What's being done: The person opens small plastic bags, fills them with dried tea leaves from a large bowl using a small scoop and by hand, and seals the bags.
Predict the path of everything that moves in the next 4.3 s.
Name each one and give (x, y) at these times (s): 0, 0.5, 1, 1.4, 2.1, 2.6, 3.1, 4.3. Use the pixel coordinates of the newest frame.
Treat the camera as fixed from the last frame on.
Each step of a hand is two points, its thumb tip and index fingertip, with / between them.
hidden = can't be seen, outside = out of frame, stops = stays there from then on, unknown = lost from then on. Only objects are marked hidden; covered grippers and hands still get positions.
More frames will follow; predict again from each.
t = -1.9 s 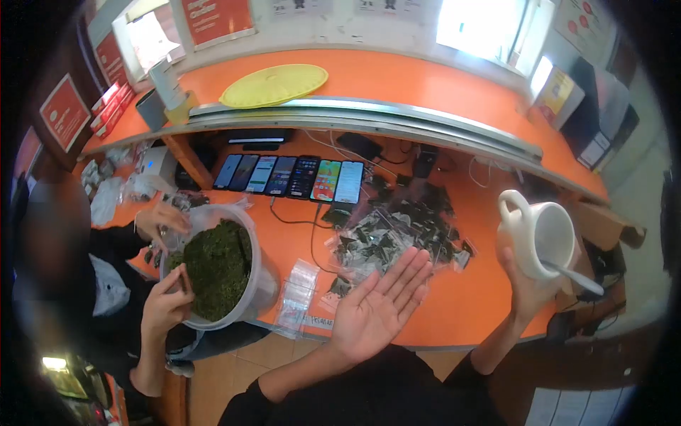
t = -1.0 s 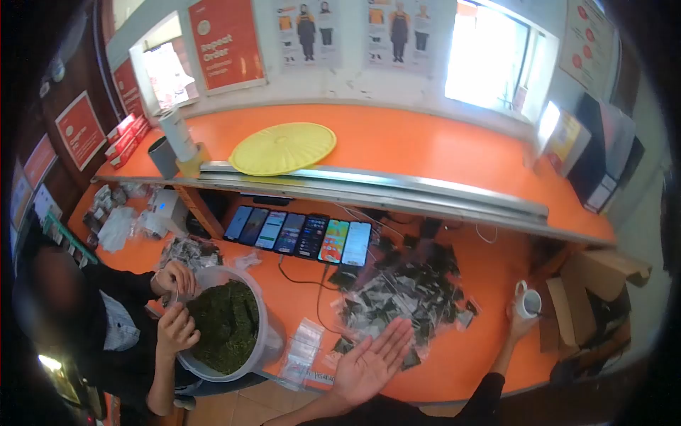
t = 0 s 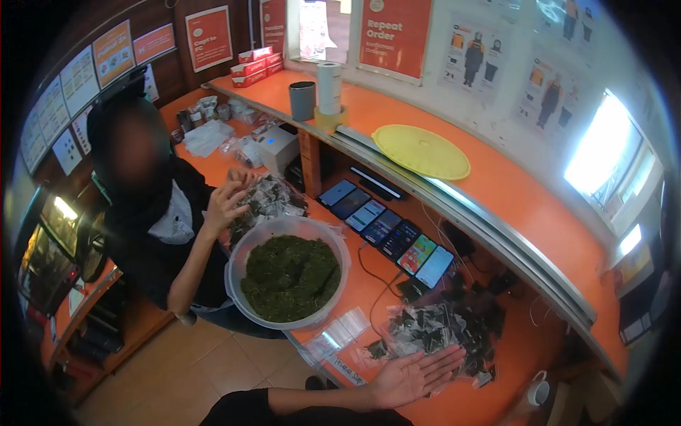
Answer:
right hand: (511, 363)/(528, 364) (424, 306)/(442, 302) (416, 301)/(430, 300) (422, 306)/(432, 308) (446, 321)/(449, 325) (475, 348)/(472, 353) (484, 359)/(477, 359) (330, 396)/(330, 389)

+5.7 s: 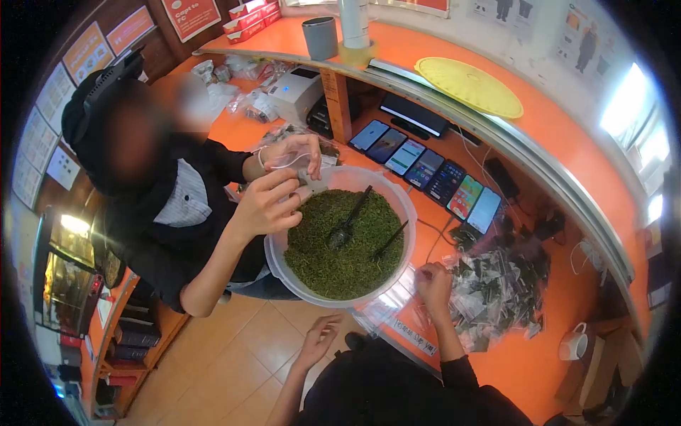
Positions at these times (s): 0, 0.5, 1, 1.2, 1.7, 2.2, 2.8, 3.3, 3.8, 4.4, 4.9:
small clear zip bag: (418, 283) (416, 301) (419, 311) (415, 320) (429, 301) (459, 260) (492, 246) (498, 247) (492, 251) (457, 287) (456, 292)
left hand: (335, 330)/(337, 318) (409, 312)/(410, 288) (413, 306)/(414, 292) (417, 314)/(418, 301) (431, 294)/(419, 310) (453, 255)/(451, 281) (483, 240)/(486, 262) (490, 243)/(492, 263) (482, 249)/(483, 266) (453, 287)/(452, 288) (455, 291)/(448, 303)
right hand: (419, 274)/(423, 270) (422, 295)/(427, 291) (426, 311)/(428, 304) (422, 323)/(422, 318) (431, 297)/(438, 303) (468, 257)/(470, 269) (499, 248)/(497, 265) (503, 248)/(499, 263) (496, 252)/(494, 264) (455, 298)/(457, 299) (455, 304)/(456, 305)

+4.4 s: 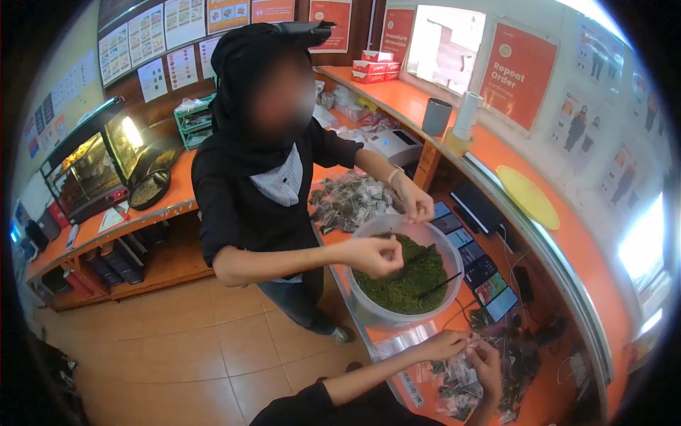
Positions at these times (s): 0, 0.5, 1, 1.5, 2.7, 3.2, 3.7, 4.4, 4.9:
small black scoop: (438, 288) (438, 288) (438, 288) (438, 288) (438, 288) (434, 267) (436, 266) (458, 231) hidden
small clear zip bag: (471, 343) (470, 346) (473, 350) (468, 340) (465, 319) (378, 275) (384, 263) (411, 262) (419, 254)
left hand: (469, 341)/(465, 346) (470, 344)/(458, 356) (470, 354)/(461, 362) (464, 350)/(453, 350) (454, 332)/(459, 306) (366, 285)/(359, 280) (390, 279)/(386, 263) (419, 269)/(416, 233) (428, 265)/(415, 236)
right hand: (468, 350)/(468, 353) (466, 355)/(466, 357) (472, 356)/(469, 363) (471, 347)/(472, 351) (480, 305)/(484, 307) (443, 265)/(437, 260) (445, 261)/(445, 263) (476, 245)/(474, 236) (426, 270)/(436, 244)

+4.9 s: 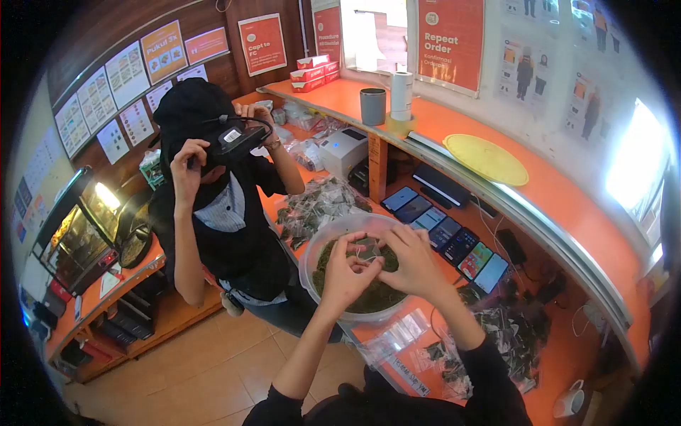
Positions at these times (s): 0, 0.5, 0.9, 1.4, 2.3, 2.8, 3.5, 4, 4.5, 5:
small clear zip bag: (366, 251) (374, 269) (369, 275) (380, 282) hidden hidden hidden hidden hidden hidden
small clear zip bag: hidden hidden hidden hidden (414, 323) (415, 325) (434, 334) (445, 338) (446, 344) (451, 331)
left hand: (378, 260)/(360, 234) (360, 261)/(361, 258) (357, 266)/(359, 263) (363, 270)/(365, 269) (402, 364)/(396, 365) (402, 339)/(403, 335) (431, 330)/(429, 323) (441, 342)/(434, 345) (442, 350)/(439, 351) (441, 340)/(436, 330)
right hand: (376, 266)/(379, 238) (382, 264)/(388, 260) (376, 270)/(380, 263) (384, 276)/(391, 269) (421, 323)/(422, 318) (432, 316)/(433, 313) (436, 339)/(442, 338) (446, 343)/(449, 345) (446, 347)/(450, 341) (461, 334)/(468, 333)

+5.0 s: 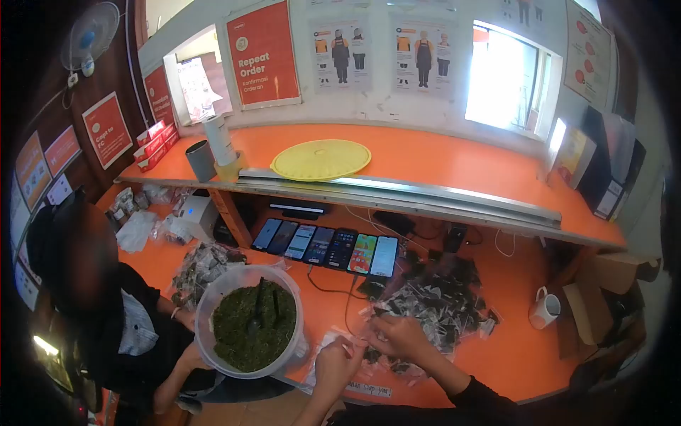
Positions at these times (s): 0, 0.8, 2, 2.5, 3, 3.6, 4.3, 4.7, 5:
small black scoop: (276, 306) (276, 306) (275, 297) (240, 298) (278, 301) hidden hidden hidden hidden
small clear zip bag: (363, 337) (330, 348) (247, 351) (252, 328) (244, 337) (257, 328) (255, 330) stops
left hand: (359, 349)/(349, 342) (341, 352)/(324, 332) (261, 358)/(236, 334) (264, 333)/(240, 314) (255, 336)/(233, 324) (253, 326)/(244, 321) (244, 326)/(243, 326) (245, 331)/(245, 331) (236, 332)/(236, 332)
right hand: (373, 335)/(379, 331) (292, 312)/(287, 303) (277, 288)/(279, 287) (257, 311)/(254, 306) (287, 317)/(288, 312) (258, 321)/(257, 315) (254, 326)/(253, 321) (248, 334)/(246, 327) (260, 322)/(259, 315)

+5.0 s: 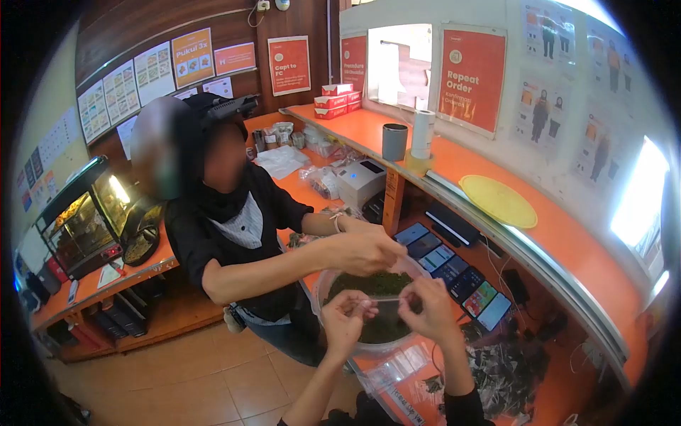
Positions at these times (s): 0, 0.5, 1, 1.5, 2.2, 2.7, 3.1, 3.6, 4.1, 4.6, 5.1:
small clear zip bag: (385, 308) (460, 300) hidden hidden hidden hidden hidden hidden hidden hidden hidden
small clear zip bag: hidden hidden hidden (418, 362) (439, 369) (430, 378) (430, 380) (434, 384) (451, 365) (392, 315) (348, 303)
left hand: (370, 301)/(370, 301) (373, 296)/(373, 303) (419, 350)/(426, 346) (406, 378)/(409, 366) (438, 362)/(434, 358) (430, 372)/(425, 383) (425, 378)/(422, 385) (431, 386)/(424, 387) (447, 387)/(448, 342) (401, 334)/(389, 296) (363, 309)/(347, 283)
right hand: (400, 305)/(406, 300) (466, 297)/(472, 293) (428, 350)/(434, 346) (425, 355)/(432, 349) (436, 375)/(438, 373) (431, 378)/(432, 381) (431, 379)/(429, 384) (434, 384)/(438, 387) (462, 355)/(462, 352) (410, 306)/(413, 303) (391, 293)/(393, 289)

